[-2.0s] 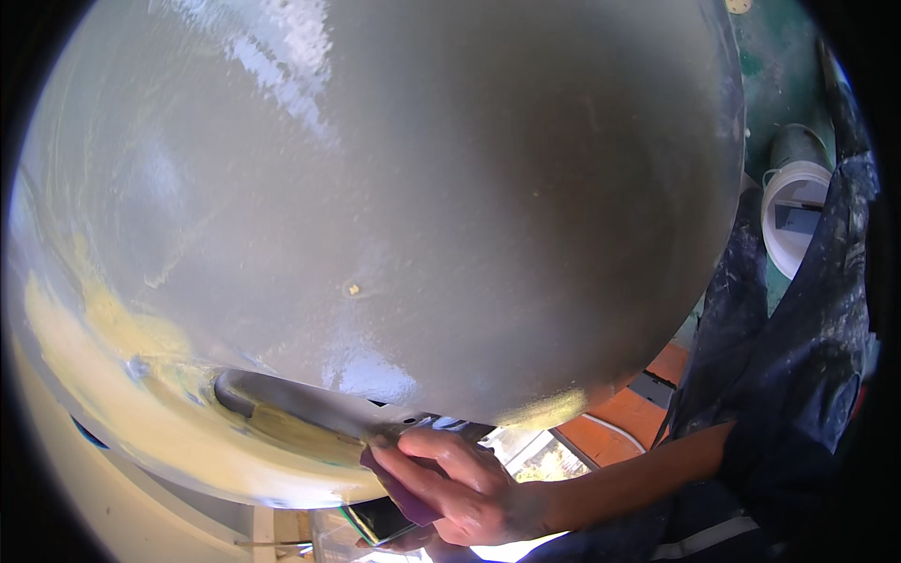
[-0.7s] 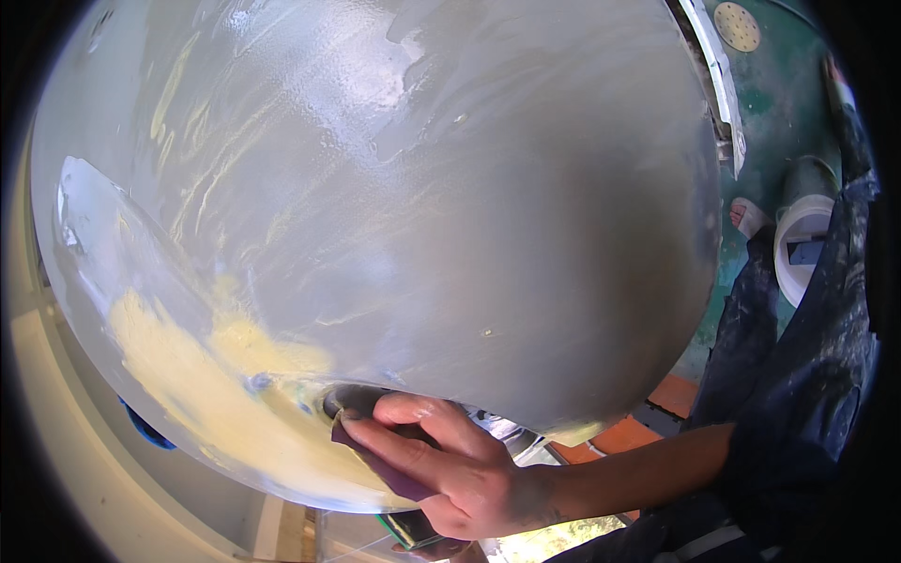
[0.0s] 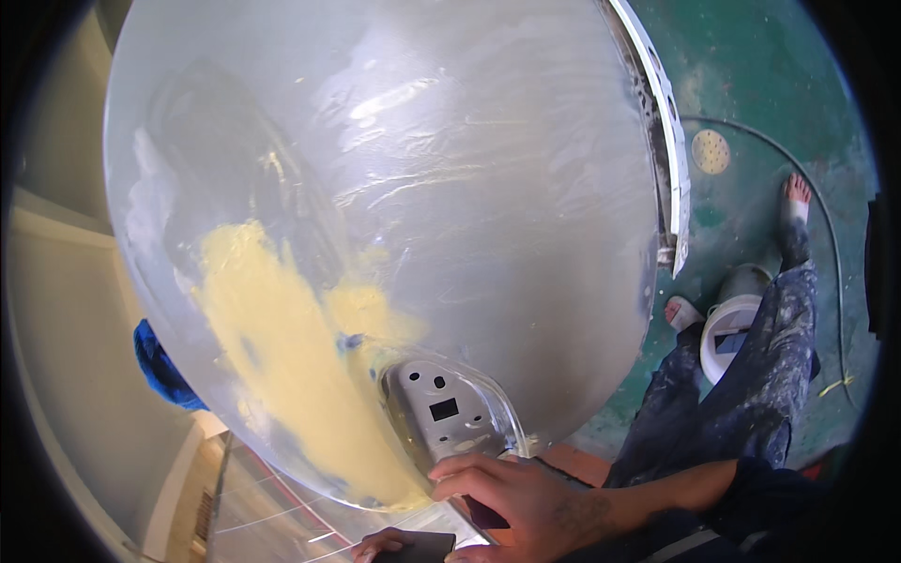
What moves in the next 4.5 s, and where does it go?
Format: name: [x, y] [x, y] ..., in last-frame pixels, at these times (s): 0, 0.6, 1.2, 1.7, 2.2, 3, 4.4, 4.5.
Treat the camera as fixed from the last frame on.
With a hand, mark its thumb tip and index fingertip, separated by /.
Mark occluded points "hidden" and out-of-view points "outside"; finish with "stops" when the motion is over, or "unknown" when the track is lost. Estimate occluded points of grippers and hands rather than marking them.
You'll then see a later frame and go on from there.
purple sandpaper sheet: [481, 515] hidden hidden hidden outside outside [595, 29] [593, 30]
green sanding block: [420, 548] [692, 343] [682, 274] [640, 264] [685, 62] [666, 40] [674, 50] [673, 51]
left hand: [408, 539]/[357, 517] [478, 359]/[489, 373] [494, 345]/[496, 343] [494, 356]/[491, 355] [437, 360]/[440, 364] [418, 351]/[423, 357] [424, 361]/[421, 366] [424, 358]/[416, 366]
right hand: outside/[433, 502] [704, 365]/[707, 313] [687, 285]/[673, 224] [648, 267]/[627, 226] [670, 45]/[647, 47] [647, 27]/[620, 23] [651, 72]/[624, 61] [651, 74]/[622, 62]

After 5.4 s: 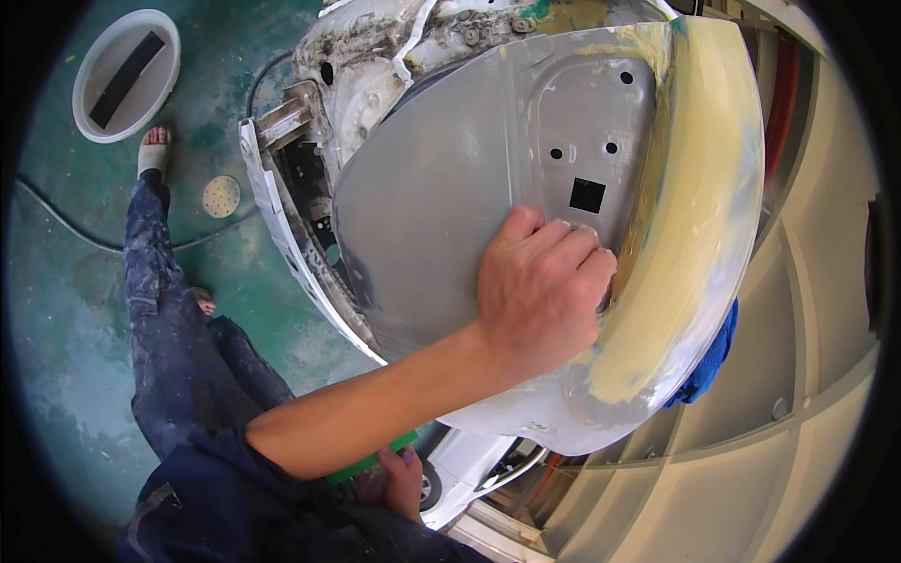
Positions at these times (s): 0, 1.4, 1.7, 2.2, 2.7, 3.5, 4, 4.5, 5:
purple sandpaper sheet: [407, 456] hidden hidden [346, 451] [128, 313] [100, 137] outside [628, 75] outside
green sanding block: [372, 459] hidden hidden [327, 389] [99, 224] hidden hidden hidden hidden
gray trunk lid with yellow filler: [542, 253] [542, 253] [542, 253] [542, 253] [542, 253] [542, 253] [542, 253] [516, 249] [520, 216]
left hand: [587, 278]/[589, 281] [591, 285]/[603, 274] [593, 279]/[607, 271] [358, 134]/[360, 171] unknown
right hand: [381, 445]/[381, 424] [373, 441]/[374, 423] [369, 445]/[371, 427] [333, 403]/[341, 385] [102, 211]/[114, 201] [135, 127]/[134, 133] [488, 13]/[510, 36] [645, 121]/[597, 161] outside/[558, 73]

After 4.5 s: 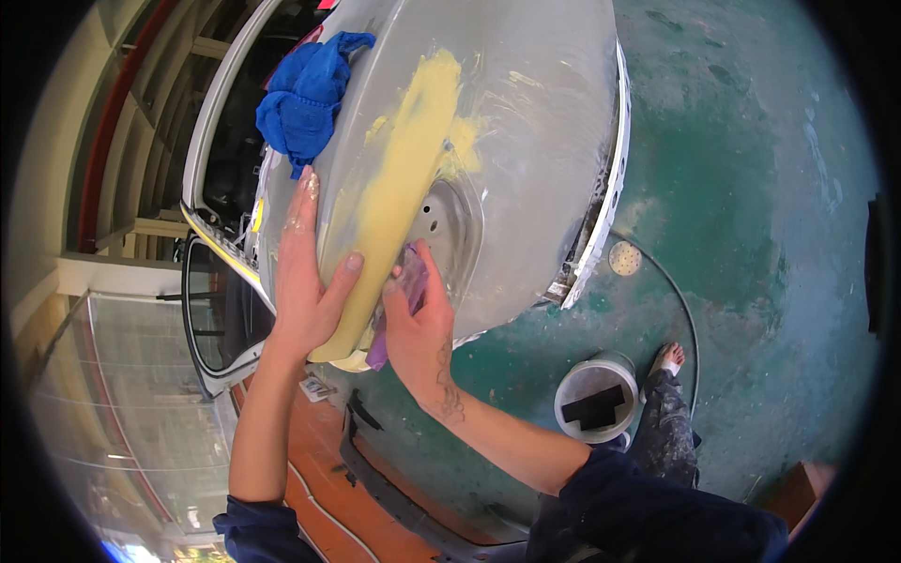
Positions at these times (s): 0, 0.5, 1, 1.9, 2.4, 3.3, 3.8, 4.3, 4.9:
purple sandpaper sheet: [398, 312] [432, 365] [406, 391] [462, 402] [447, 301] [464, 248] [476, 221] [491, 185] [478, 175]
blue cloth: [306, 99] [306, 99] [306, 99] [354, 144] [362, 47] hidden hidden hidden hidden
gray trunk lid with yellow filler: [458, 141] [466, 182] [450, 159] [450, 159] [450, 159] [474, 135] [467, 132] [456, 135] [459, 139]
left hand: [357, 259]/[310, 179] [394, 255]/[337, 176] [401, 182]/[363, 76] [416, 165]/[430, 147] [368, 53]/[346, 9] [385, 266]/[318, 124] [383, 264]/[296, 127] [388, 255]/[313, 120] [384, 265]/[319, 123]
right hand: [393, 287]/[413, 250] [420, 365]/[434, 315] [403, 397]/[396, 333] [466, 410]/[453, 385] [440, 321]/[456, 276] [451, 271]/[475, 221] [452, 251]/[495, 204] [474, 228]/[505, 174] [450, 254]/[495, 213]

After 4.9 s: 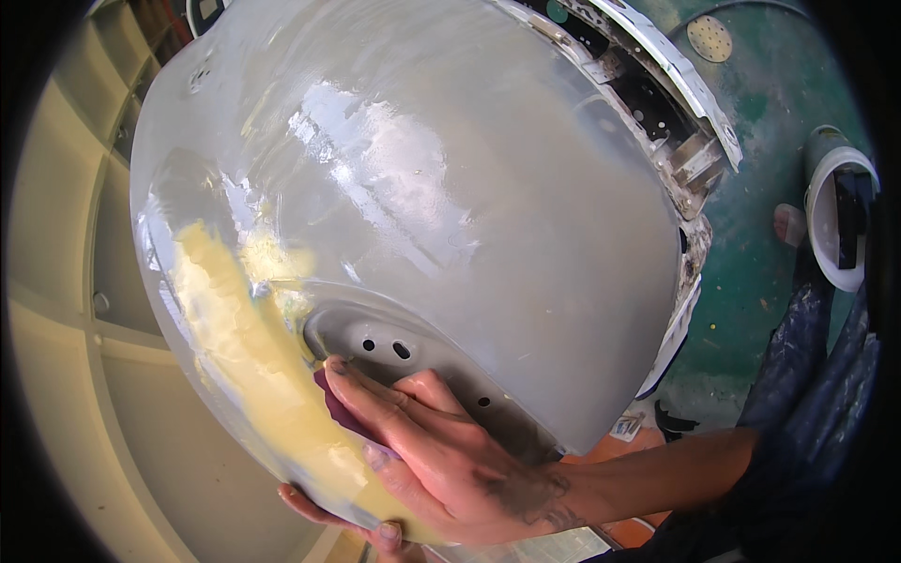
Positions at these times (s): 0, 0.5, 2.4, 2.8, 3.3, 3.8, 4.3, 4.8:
purple sandpaper sheet: [346, 405] [394, 475] [408, 373] [450, 507] [595, 493] [531, 514] [527, 491] [524, 488]
gray trunk lid with yellow filler: [387, 253] [385, 270] [395, 224] [396, 247] [399, 232] [405, 252] [412, 258] [414, 252]
left hand: [391, 519]/[281, 448] [398, 518]/[291, 454] [422, 501]/[304, 453] [393, 507]/[287, 454] [480, 496]/[458, 448] [492, 541]/[459, 525] [491, 517]/[429, 522] [485, 514]/[435, 521]
right hand: [406, 504]/[385, 452] [408, 510]/[379, 459] [416, 392]/[376, 325] [488, 516]/[443, 484] [581, 511]/[564, 464] [549, 526]/[527, 508] [532, 505]/[510, 488] [533, 505]/[519, 489]

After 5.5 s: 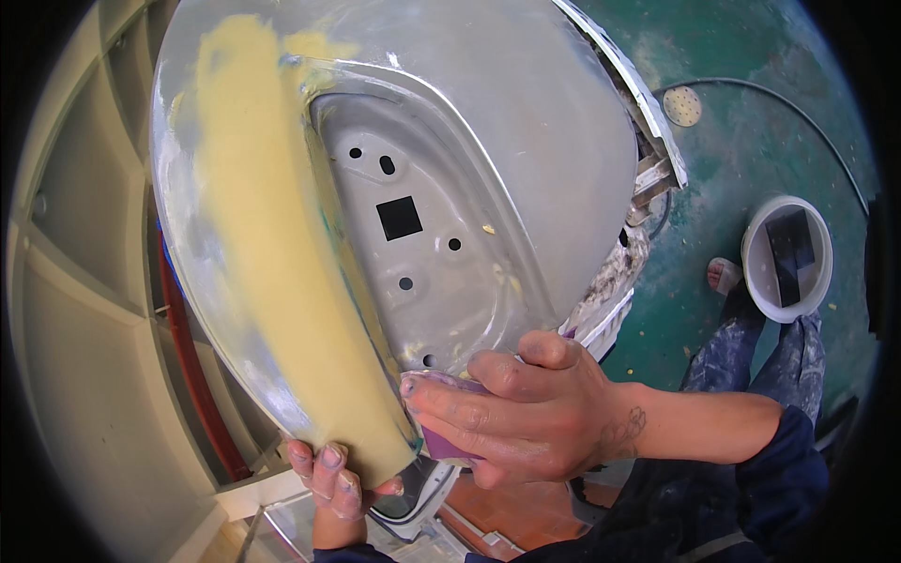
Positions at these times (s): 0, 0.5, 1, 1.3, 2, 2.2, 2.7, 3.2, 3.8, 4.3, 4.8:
purple sandpaper sheet: [448, 425] [456, 422] [475, 439] [465, 431] [467, 427] [467, 418] [478, 426] [546, 422] hidden hidden [786, 366]
gray trunk lid with yellow filler: [387, 141] [384, 146] [385, 147] [384, 145] [382, 134] [381, 135] [371, 111] [364, 102] [381, 110] [361, 92] [361, 92]
left hand: [394, 488]/[335, 479] [399, 487]/[343, 476] [402, 491]/[350, 481] [405, 485]/[363, 472] [402, 474]/[338, 459] [404, 482]/[338, 465] [410, 474]/[356, 459] [422, 467]/[372, 399] [270, 56]/[264, 22] [482, 412]/[438, 308] [754, 417]/[740, 364]
right hand: [480, 453]/[448, 409] [483, 456]/[450, 417] [488, 460]/[450, 416] [472, 445]/[446, 404] [495, 442]/[459, 402] [491, 440]/[450, 402] [484, 445]/[466, 416] [562, 441]/[536, 407] [689, 395]/[682, 378] [732, 396]/[725, 381] [795, 401]/[776, 341]

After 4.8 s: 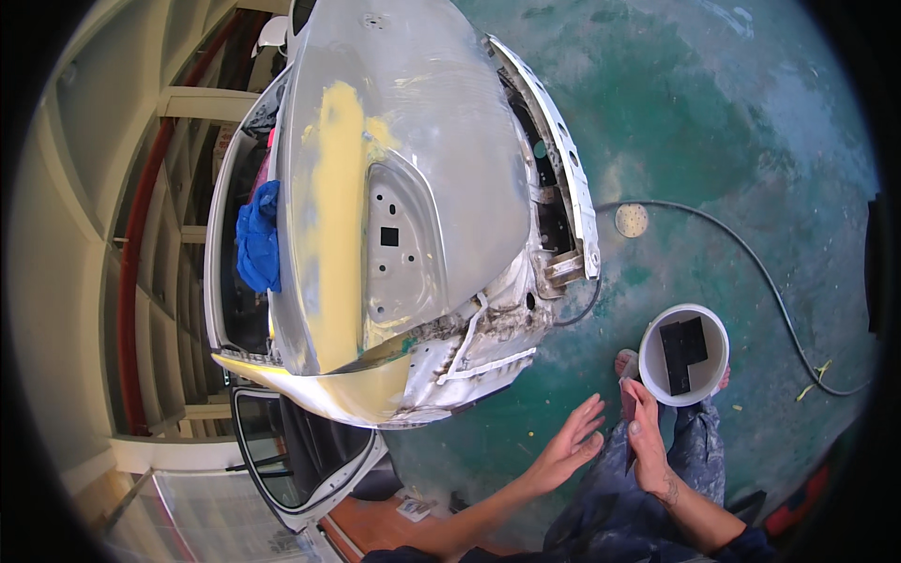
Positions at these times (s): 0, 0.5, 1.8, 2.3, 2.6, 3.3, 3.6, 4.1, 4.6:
purple sandpaper sheet: [628, 403] [641, 403] [662, 353] [677, 355] [643, 359] [406, 358] [437, 391] [376, 360] [325, 267]
green sanding block: hidden hidden [675, 327] [680, 340] [646, 341] [397, 329] [464, 372] [392, 361] [347, 267]
left hand: [597, 435]/[596, 402] [611, 384]/[628, 378] [649, 353]/[665, 342] [671, 362]/[663, 351] [579, 385]/[585, 369] [377, 388]/[423, 348] [416, 384]/[470, 352] [328, 379]/[357, 359] [328, 348]/[301, 321]
right hand: [632, 426]/[625, 387] [674, 386]/[667, 390] [674, 344]/[686, 313] [678, 356]/[689, 336] [707, 344]/[717, 321] [390, 359]/[402, 290] [454, 401]/[462, 343] [375, 384]/[402, 324] [328, 285]/[350, 231]

